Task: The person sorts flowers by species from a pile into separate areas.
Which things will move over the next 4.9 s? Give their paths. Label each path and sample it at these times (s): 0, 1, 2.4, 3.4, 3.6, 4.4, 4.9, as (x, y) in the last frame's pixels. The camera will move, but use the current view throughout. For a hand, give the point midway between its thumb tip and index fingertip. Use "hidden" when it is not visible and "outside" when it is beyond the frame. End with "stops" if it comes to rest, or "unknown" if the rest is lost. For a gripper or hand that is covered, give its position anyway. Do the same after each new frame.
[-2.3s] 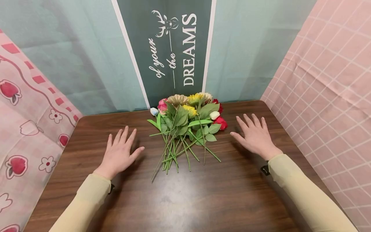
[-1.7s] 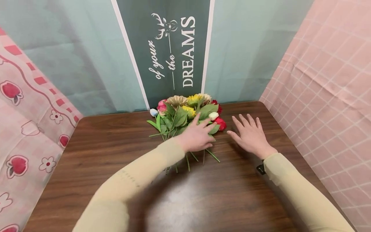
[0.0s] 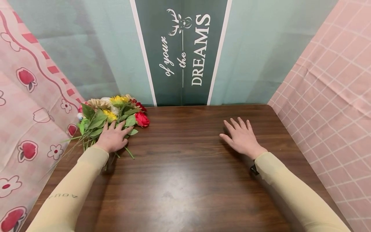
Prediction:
yellow sunflower with small leaves: (119, 102) (112, 114) (172, 120) (225, 119) (250, 119) (263, 125) (263, 125)
left hand: (132, 133) (116, 125) (176, 119) (216, 132) (223, 147) unknown

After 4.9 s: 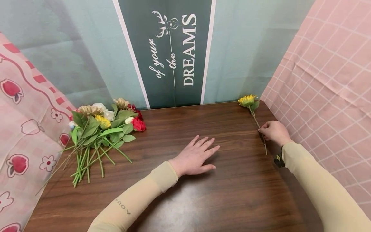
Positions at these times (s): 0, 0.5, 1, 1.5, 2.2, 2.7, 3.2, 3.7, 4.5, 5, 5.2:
red rose: (124, 135) (124, 135) (124, 135) (123, 136) (136, 141) (165, 136) (187, 118) (191, 120) (216, 124) stops
left hand: (222, 158) (193, 149) (120, 145) (109, 152) (126, 151) (161, 145) (191, 130) (197, 130) (202, 152) (199, 153) (195, 151)
right hand: (266, 132) (259, 124) (199, 143) (163, 162) (178, 156) (188, 156) (195, 145) (197, 144) (223, 141) (223, 139) (223, 136)

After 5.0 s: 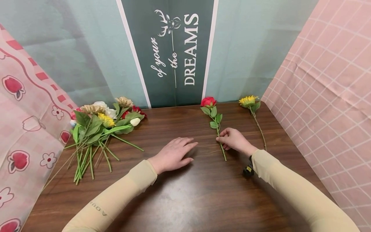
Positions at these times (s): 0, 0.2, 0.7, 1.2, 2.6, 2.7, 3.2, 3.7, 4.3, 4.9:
beige gerbera flower: (90, 126) (90, 126) (90, 126) (91, 126) (90, 120) (97, 117) (152, 116) (177, 116) (225, 108) (252, 123)
left hand: (199, 152) (195, 151) (168, 141) (86, 130) (84, 124) (93, 124) (154, 124) (185, 122) (217, 144) (233, 162)
right hand: (223, 139) (224, 137) (214, 135) (172, 156) (148, 161) (151, 159) (177, 147) (190, 142) (236, 132) (265, 143)

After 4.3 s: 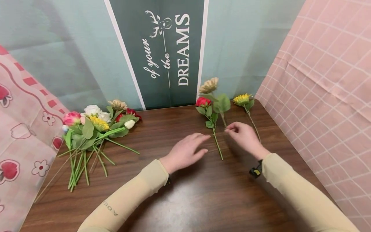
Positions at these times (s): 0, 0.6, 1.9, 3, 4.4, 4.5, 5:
beige gerbera flower: (219, 108) (247, 121) stops
yellow sunflower with large leaves: (84, 140) (84, 140) (84, 140) (84, 140) (76, 139) (75, 138) (107, 131)
left hand: (213, 144) (229, 161) (212, 153) (78, 144) (66, 152) (65, 151) (107, 140)
right hand: (231, 131) (260, 140) (243, 127) (147, 161) unknown

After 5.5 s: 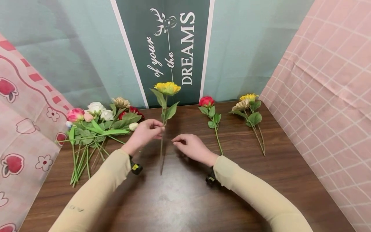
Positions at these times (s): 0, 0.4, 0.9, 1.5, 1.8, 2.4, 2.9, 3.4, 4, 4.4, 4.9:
yellow sunflower with large leaves: (164, 121) (182, 116) (198, 115) (253, 112) (262, 115) (259, 122) stops
left hand: (166, 128) (186, 122) (202, 128) (238, 163) (241, 169) (240, 171) unknown
right hand: (176, 144) (187, 143) (206, 140) (259, 133) (265, 134) (263, 136) (263, 136) (263, 136) (253, 127) (218, 136) (171, 151)

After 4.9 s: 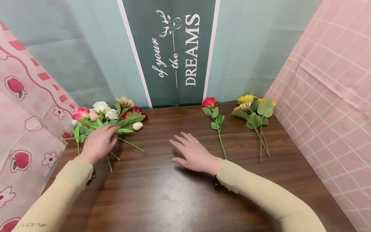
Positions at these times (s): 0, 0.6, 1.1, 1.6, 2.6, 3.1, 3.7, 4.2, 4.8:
white tulip: (117, 131) (108, 133) (108, 132) (118, 125) (172, 121) (178, 128) (180, 131) (179, 133) (178, 132)
left hand: (120, 132) (97, 137) (97, 137) (108, 128) (175, 127) (181, 127) (184, 130) (182, 133) (172, 127)
right hand: (174, 151) (141, 166) (142, 166) (151, 159) (176, 149) (183, 154) (196, 144) stops

